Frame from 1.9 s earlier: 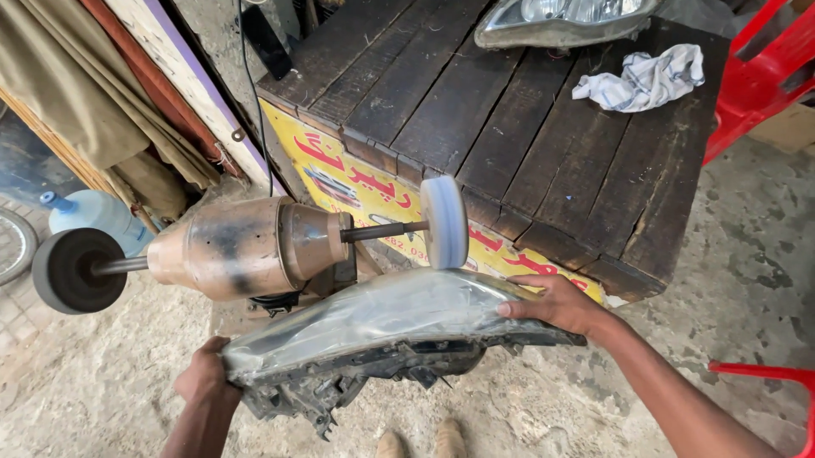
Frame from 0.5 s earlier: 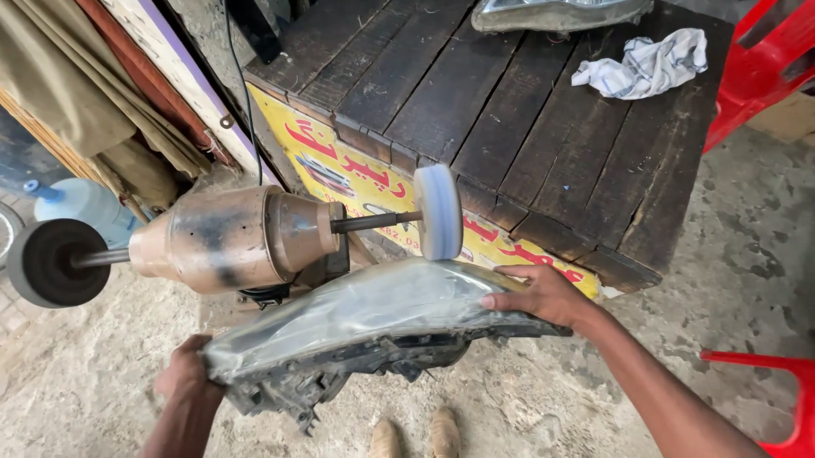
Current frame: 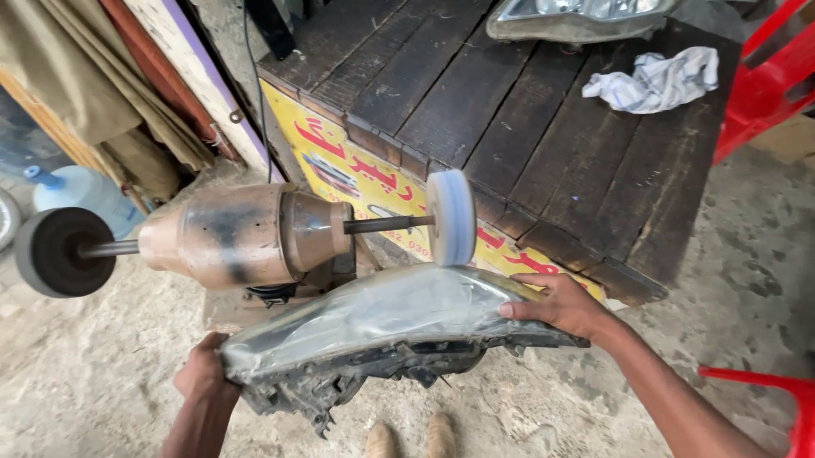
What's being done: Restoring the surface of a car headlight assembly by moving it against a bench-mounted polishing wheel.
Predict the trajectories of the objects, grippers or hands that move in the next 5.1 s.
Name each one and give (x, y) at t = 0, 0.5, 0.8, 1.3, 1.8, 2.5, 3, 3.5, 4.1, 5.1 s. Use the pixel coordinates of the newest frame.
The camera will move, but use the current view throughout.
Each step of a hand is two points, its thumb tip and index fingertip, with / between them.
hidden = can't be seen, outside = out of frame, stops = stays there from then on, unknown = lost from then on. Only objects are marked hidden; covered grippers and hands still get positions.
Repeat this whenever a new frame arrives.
hazy car headlight with black housing: (400, 333) (454, 331) (464, 329) (416, 330) (436, 323) (465, 322) (411, 330) (477, 327) (398, 332) (384, 338)
left hand: (228, 335)/(217, 348) (288, 297)/(266, 313) (298, 292)/(285, 308) (249, 312)/(239, 332) (272, 304)/(260, 336) (297, 292)/(285, 306) (240, 318)/(227, 333) (307, 296)/(298, 312) (228, 338)/(214, 356) (209, 359)/(202, 370)
right hand: (506, 309)/(512, 275) (574, 328)/(580, 292) (586, 329)/(590, 296) (533, 314)/(536, 284) (554, 307)/(552, 287) (584, 316)/(584, 289) (525, 312)/(528, 282) (599, 317)/(598, 286) (506, 301)/(509, 272) (487, 301)/(491, 268)

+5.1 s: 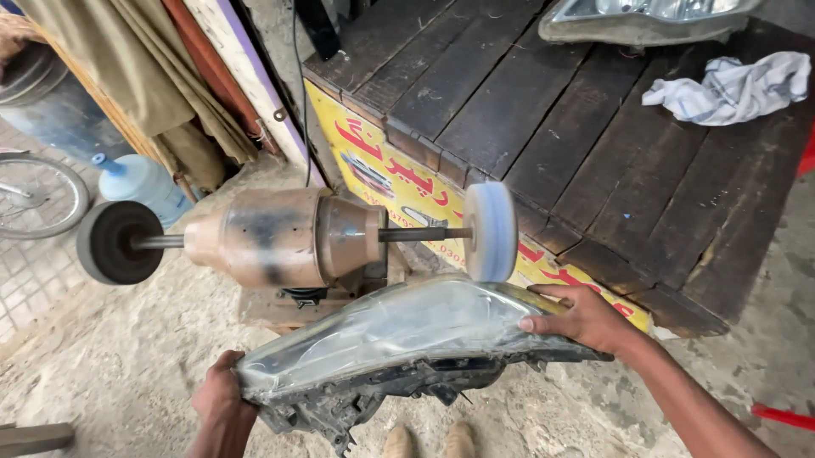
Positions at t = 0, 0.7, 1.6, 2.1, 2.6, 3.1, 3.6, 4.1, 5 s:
hazy car headlight with black housing: (415, 347) (540, 344) (448, 346) (556, 344) (442, 348) (485, 341) (508, 334) (413, 342) (455, 339)
left hand: (245, 351)/(237, 361) (363, 293)/(353, 304) (282, 330)/(272, 342) (380, 283)/(373, 299) (274, 346)/(267, 360) (319, 311)/(308, 324) (338, 302)/(327, 319) (250, 346)/(239, 357) (289, 327)/(281, 340)
right hand: (527, 321)/(531, 284) (681, 353)/(678, 316) (567, 327)/(570, 291) (705, 359)/(704, 321) (558, 325)/(561, 289) (610, 330)/(608, 297) (637, 331)/(638, 299) (528, 312)/(528, 284) (573, 318)/(570, 290)

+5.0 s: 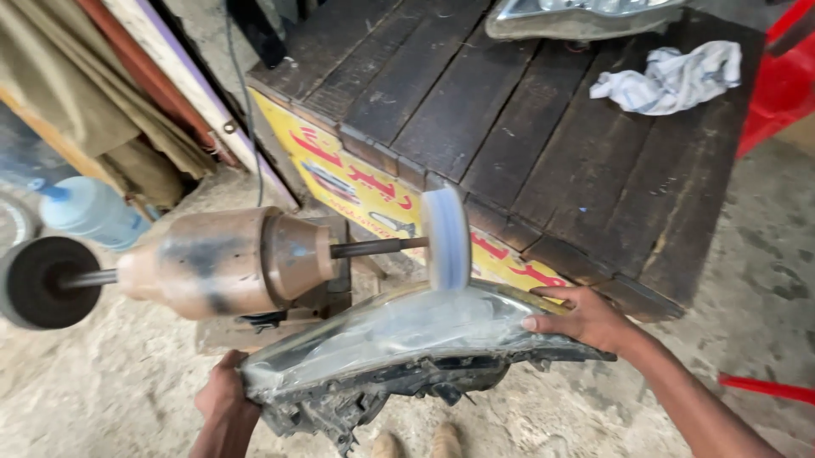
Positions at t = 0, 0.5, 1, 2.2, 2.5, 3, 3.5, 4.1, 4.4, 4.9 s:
hazy car headlight with black housing: (418, 351) (425, 359) (446, 387) (418, 353) (410, 353) (401, 346) (422, 349) (437, 345) (399, 349) (398, 349)
left hand: (246, 355)/(239, 368) (252, 345)/(243, 359) (278, 336)/(269, 349) (248, 324)/(232, 344) (247, 328)/(241, 343) (237, 329)/(229, 348) (261, 324)/(254, 340) (272, 324)/(266, 338) (231, 343)/(225, 358) (234, 343)/(229, 357)
right hand: (529, 322)/(529, 291) (543, 343)/(548, 302) (567, 396)/(573, 357) (539, 350)/(544, 316) (529, 345)/(539, 308) (517, 336)/(527, 300) (540, 335)/(551, 301) (554, 334)/(560, 299) (509, 327)/(519, 296) (507, 324)/(519, 293)

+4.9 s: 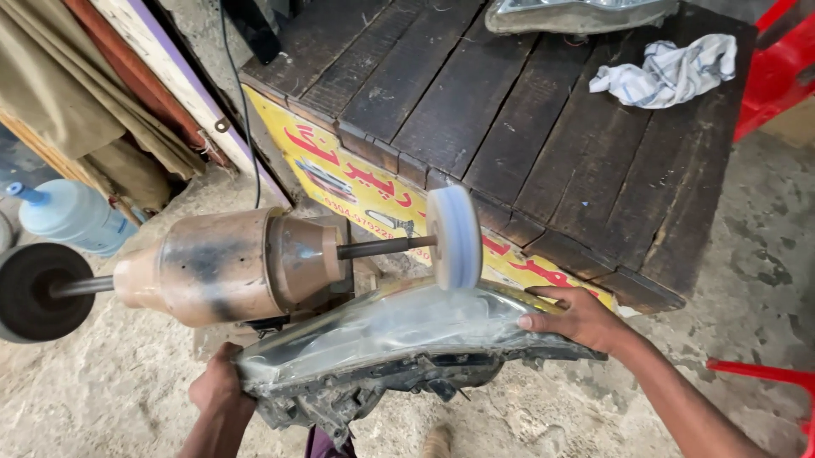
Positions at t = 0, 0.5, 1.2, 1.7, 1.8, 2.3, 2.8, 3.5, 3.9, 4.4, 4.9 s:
hazy car headlight with black housing: (411, 349) (469, 345) (448, 348) (395, 351) (395, 352) (456, 340) (419, 344) (435, 345) (482, 341) (405, 348) (418, 347)
left hand: (240, 349)/(236, 364) (297, 312)/(284, 329) (275, 329)/(267, 347) (224, 359)/(217, 371) (224, 357)/(217, 371) (279, 331)/(276, 343) (248, 347)/(242, 360) (263, 337)/(254, 352) (300, 312)/(297, 329) (235, 353)/(230, 367) (246, 345)/(238, 358)
right hand: (523, 321)/(529, 288) (593, 335)/(592, 300) (563, 326)/(565, 292) (502, 317)/(500, 296) (502, 316)/(499, 297) (568, 319)/(567, 294) (526, 313)/(524, 297) (545, 315)/(545, 292) (604, 325)/(603, 297) (511, 312)/(508, 299) (526, 317)/(530, 291)

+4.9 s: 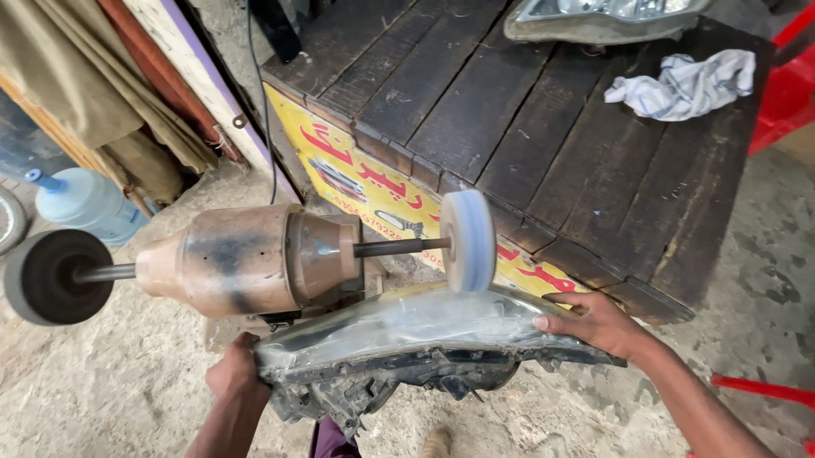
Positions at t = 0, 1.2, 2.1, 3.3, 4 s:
hazy car headlight with black housing: (429, 347) (438, 345) (491, 344) (482, 347) (507, 352)
left hand: (259, 338)/(251, 350) (266, 333)/(264, 348) (313, 312)/(311, 329) (308, 312)/(299, 330) (324, 314)/(316, 327)
right hand: (540, 322)/(542, 297) (549, 321)/(551, 298) (611, 328)/(607, 304) (605, 340)/(605, 310) (637, 345)/(631, 313)

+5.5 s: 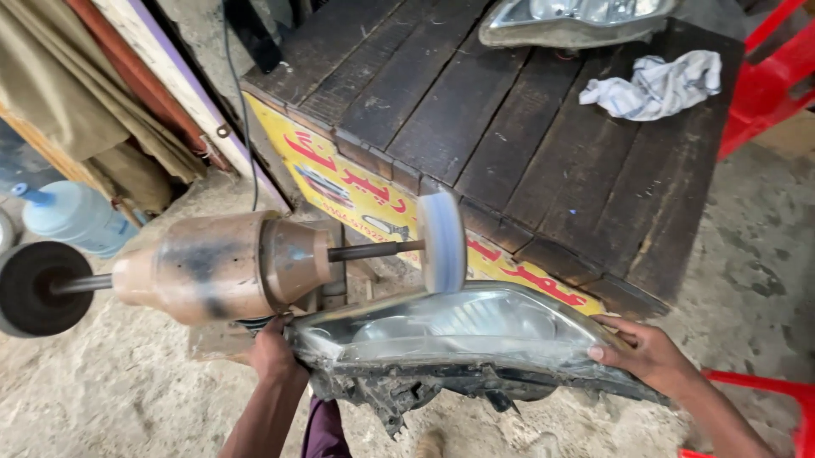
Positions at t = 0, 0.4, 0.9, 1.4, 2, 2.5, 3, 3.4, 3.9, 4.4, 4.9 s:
hazy car headlight with black housing: (471, 351) (524, 360) (427, 357) (451, 352) (388, 346) (422, 340) (424, 337) (396, 341) (458, 338) (396, 348) (495, 333)
left hand: (294, 316)/(287, 318) (344, 303)/(336, 301) (249, 349)/(243, 350) (275, 330)/(267, 336) (216, 351)/(209, 359) (255, 335)/(254, 341) (258, 338)/(258, 343) (227, 349)/(217, 363) (286, 326)/(287, 333) (223, 350)/(219, 357) (321, 313)/(320, 317)
right hand: (594, 349)/(593, 316) (662, 382)/(662, 343) (555, 349)/(552, 309) (575, 339)/(577, 307) (495, 309)/(494, 304) (528, 301)/(532, 298) (525, 295)/(530, 296) (499, 294)/(506, 303) (575, 314)/(576, 295) (511, 313)/(515, 295) (618, 320)/(620, 304)

